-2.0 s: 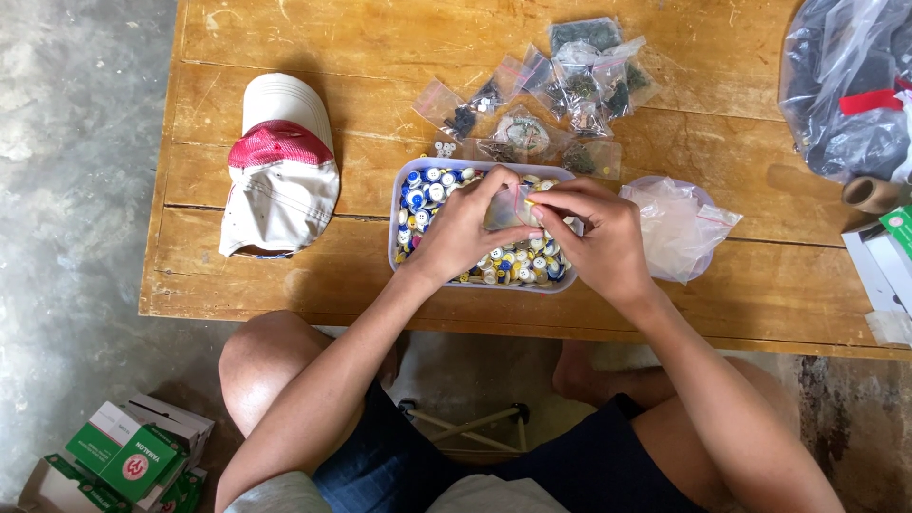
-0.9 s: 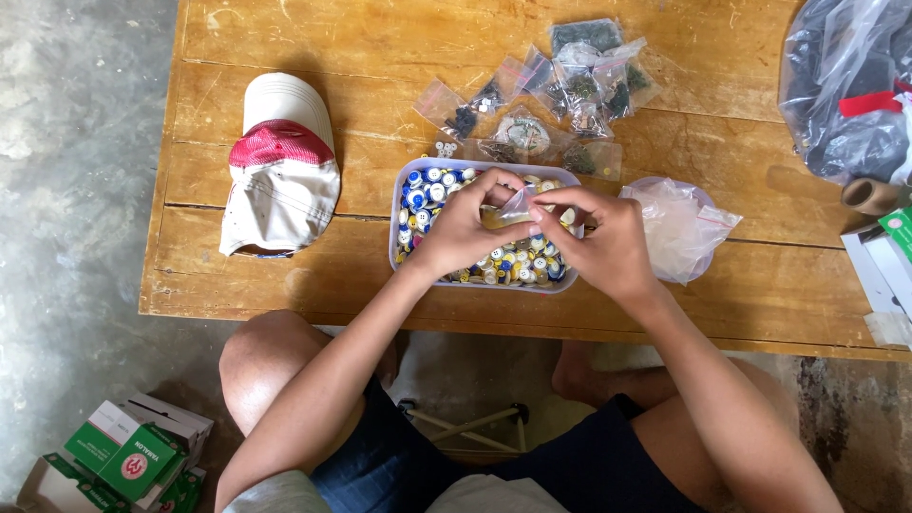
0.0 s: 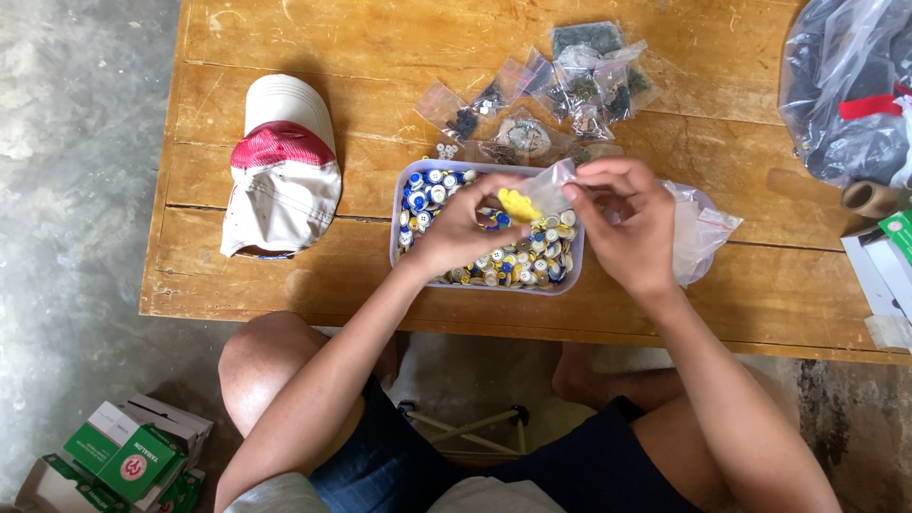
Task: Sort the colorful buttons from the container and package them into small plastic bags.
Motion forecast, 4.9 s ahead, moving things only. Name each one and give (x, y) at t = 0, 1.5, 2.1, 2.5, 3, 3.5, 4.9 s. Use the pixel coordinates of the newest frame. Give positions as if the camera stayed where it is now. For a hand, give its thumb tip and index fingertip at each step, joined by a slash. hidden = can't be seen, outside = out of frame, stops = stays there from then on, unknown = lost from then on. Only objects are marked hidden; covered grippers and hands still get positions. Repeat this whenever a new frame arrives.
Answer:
small clear zip bag with yellow buttons: (536, 194) (465, 169) (473, 159) (476, 160) (495, 174) (508, 211) (464, 180)
left hand: (529, 234)/(525, 181) (444, 141)/(497, 129) (479, 157)/(504, 151) (483, 162)/(506, 155) (499, 174)/(517, 166) (540, 234)/(533, 183) (457, 139)/(441, 148)
right hand: (561, 187)/(581, 169) (530, 238)/(523, 230) (522, 253)/(521, 240) (524, 251)/(523, 246) (531, 215)/(529, 207) (548, 198)/(544, 194) (524, 231)/(508, 224)

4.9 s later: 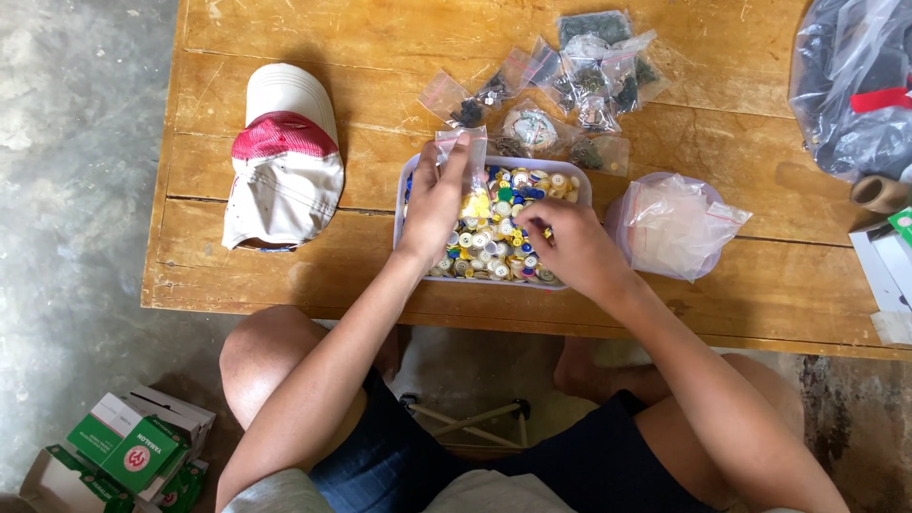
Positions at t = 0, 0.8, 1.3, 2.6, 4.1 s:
small clear zip bag with yellow buttons: (469, 171) (475, 168) (489, 174) (518, 203) (486, 177)
left hand: (463, 128)/(445, 138) (501, 162)/(474, 144) (515, 194)/(494, 168) (531, 215)/(529, 185) (487, 150)/(499, 146)
right hand: (529, 223)/(513, 216) (518, 244)/(520, 239) (530, 209)/(527, 205) (549, 203)/(535, 187) (541, 231)/(542, 224)

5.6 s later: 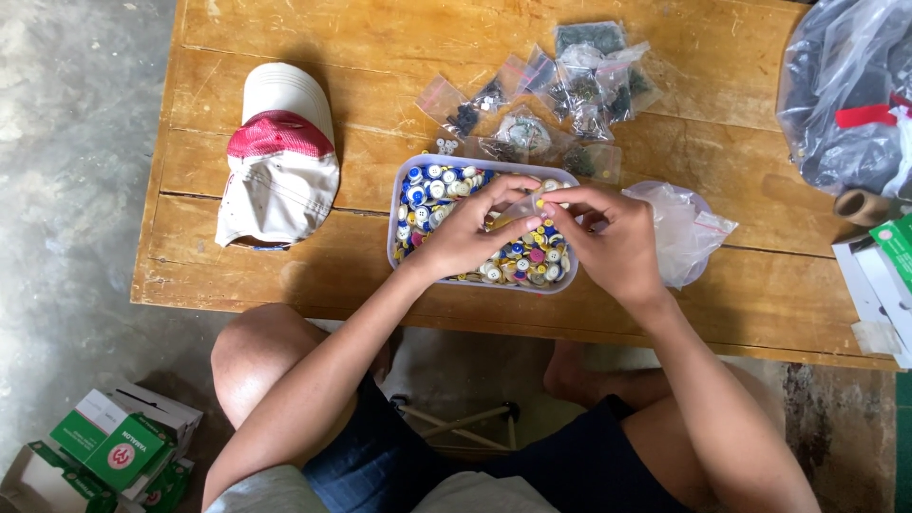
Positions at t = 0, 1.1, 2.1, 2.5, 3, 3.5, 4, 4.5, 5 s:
small clear zip bag with yellow buttons: (516, 208) (519, 206) (479, 183) (468, 175) (470, 178) (474, 183) (481, 175) (487, 177) (474, 182)
left hand: (534, 221)/(540, 183) (537, 208)/(537, 186) (499, 162)/(499, 186) (474, 146)/(492, 160) (448, 146)/(494, 147) (466, 154)/(499, 158) (470, 153)/(504, 172) (491, 164)/(495, 153) (490, 170)/(498, 165)
right hand: (547, 205)/(545, 193) (546, 218)/(543, 208) (536, 220)/(538, 207) (523, 246)/(524, 229) (527, 236)/(526, 225) (525, 238)/(526, 228) (523, 235)/(524, 232) (525, 235)/(527, 232) (515, 229)/(508, 225)

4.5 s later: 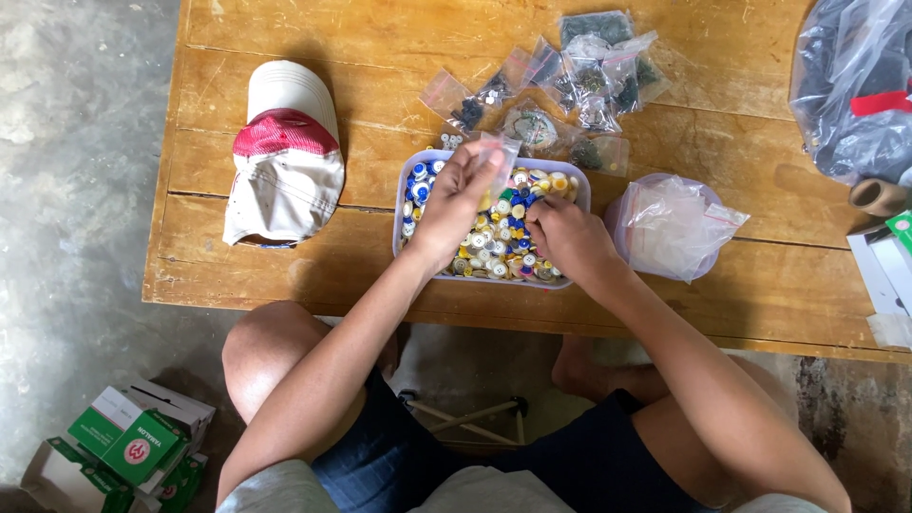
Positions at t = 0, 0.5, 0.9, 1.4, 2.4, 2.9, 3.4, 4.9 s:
small clear zip bag with yellow buttons: (494, 167) (482, 173) (494, 173) (489, 175) (482, 161) (479, 158) (485, 159) (460, 153)
yellow button: hidden (518, 211) (539, 193) hidden hidden hidden hidden hidden
left hand: (499, 153)/(503, 143) (497, 160)/(506, 155) (473, 137)/(512, 153) (483, 147)/(497, 152) (496, 160)/(476, 143) (487, 149)/(490, 153) (492, 156)/(499, 165) (448, 129)/(482, 146)
right hand: (534, 226)/(536, 224) (524, 220)/(516, 216) (545, 200)/(546, 192) (541, 218)/(536, 204) (541, 217)/(534, 207) (542, 231)/(544, 232) (532, 235)/(528, 237) (506, 219)/(499, 216)

